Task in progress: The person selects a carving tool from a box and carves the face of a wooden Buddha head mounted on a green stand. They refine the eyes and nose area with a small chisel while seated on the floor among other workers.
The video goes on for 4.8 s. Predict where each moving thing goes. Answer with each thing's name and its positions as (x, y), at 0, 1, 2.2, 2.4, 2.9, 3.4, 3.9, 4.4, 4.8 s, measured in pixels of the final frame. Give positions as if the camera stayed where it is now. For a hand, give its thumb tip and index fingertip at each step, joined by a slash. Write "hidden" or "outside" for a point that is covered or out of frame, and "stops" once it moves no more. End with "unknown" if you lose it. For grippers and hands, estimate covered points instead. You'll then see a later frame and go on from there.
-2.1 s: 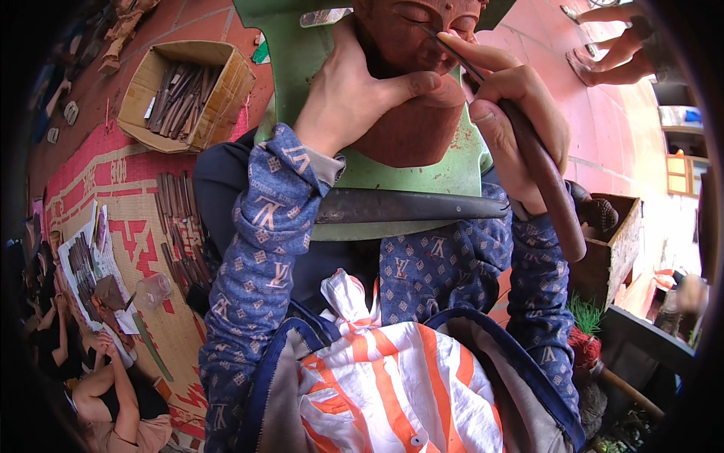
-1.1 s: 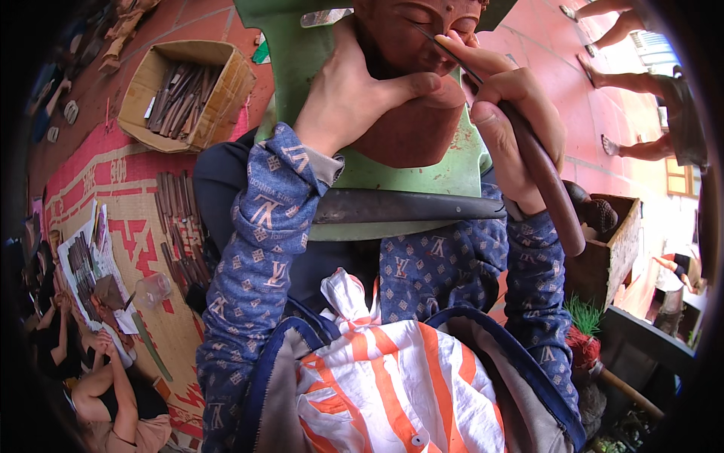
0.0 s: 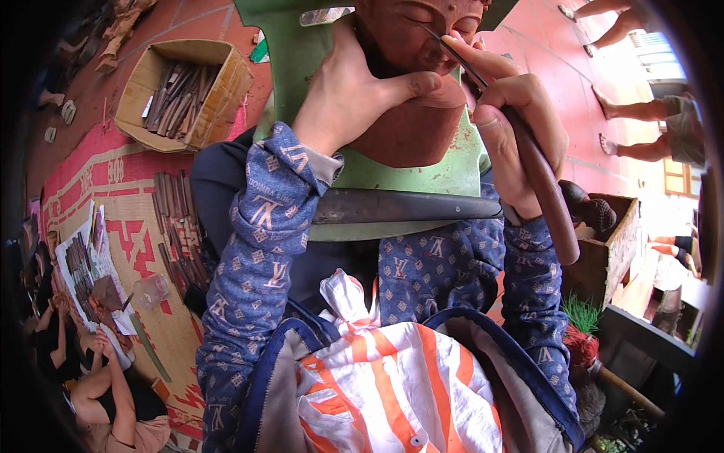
wooden-handled carving chisel: (525, 138) (505, 143) (484, 152) (461, 152) (490, 148) (515, 144) (504, 144) (519, 144) (517, 136)
left hand: (442, 84)/(370, 21) (438, 80)/(368, 14) (437, 72)/(366, 5) (439, 73)/(368, 9) (428, 78)/(366, 16) (440, 82)/(369, 19) (437, 82)/(368, 20) (445, 85)/(371, 18) (443, 83)/(373, 19)
right hand: (466, 110)/(478, 98) (452, 109)/(465, 96) (426, 99)/(447, 91) (421, 103)/(442, 97) (431, 111)/(456, 102) (447, 109)/(469, 95) (441, 105)/(461, 93) (456, 107)/(474, 97) (454, 100)/(471, 91)

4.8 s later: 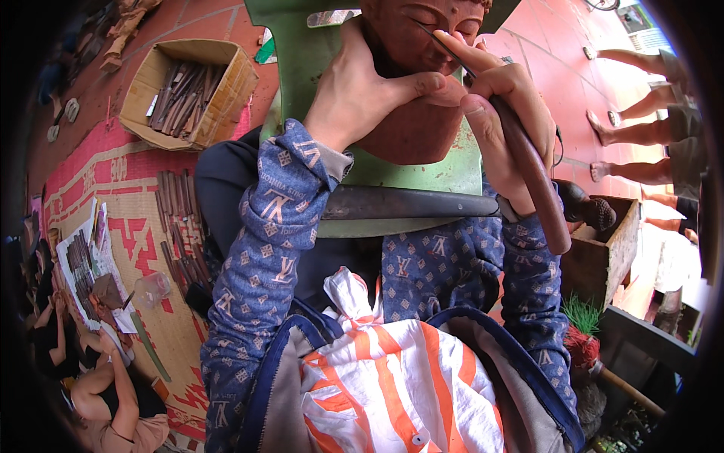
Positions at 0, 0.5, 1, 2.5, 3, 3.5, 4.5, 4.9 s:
wooden-handled carving chisel: (516, 135) (517, 140) (518, 138) (525, 134) (520, 131) (521, 137) (474, 140) (477, 141)
left hand: (444, 84)/(377, 22) (444, 85)/(373, 21) (444, 86)/(371, 21) (447, 86)/(375, 23) (442, 85)/(370, 22) (442, 83)/(373, 23) (437, 76)/(369, 8) (439, 76)/(369, 10)
right hand: (455, 101)/(471, 92) (460, 105)/(474, 94) (461, 109)/(474, 97) (471, 105)/(480, 98) (467, 101)/(475, 94) (473, 106)/(477, 100) (429, 108)/(448, 103) (424, 105)/(446, 100)

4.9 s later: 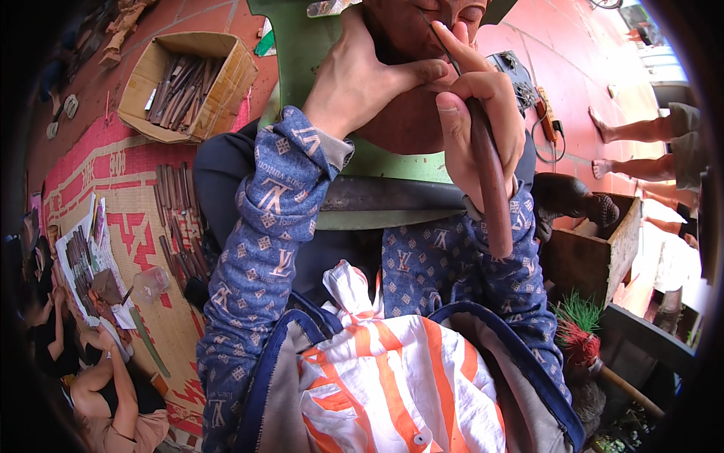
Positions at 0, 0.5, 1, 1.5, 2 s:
wooden-handled carving chisel: (481, 131) (460, 143) (516, 134) (504, 131) (514, 132)
right hand: (426, 94)/(449, 89) (426, 91)/(446, 84) (453, 100)/(473, 85) (441, 91)/(462, 83) (456, 99)/(475, 90)

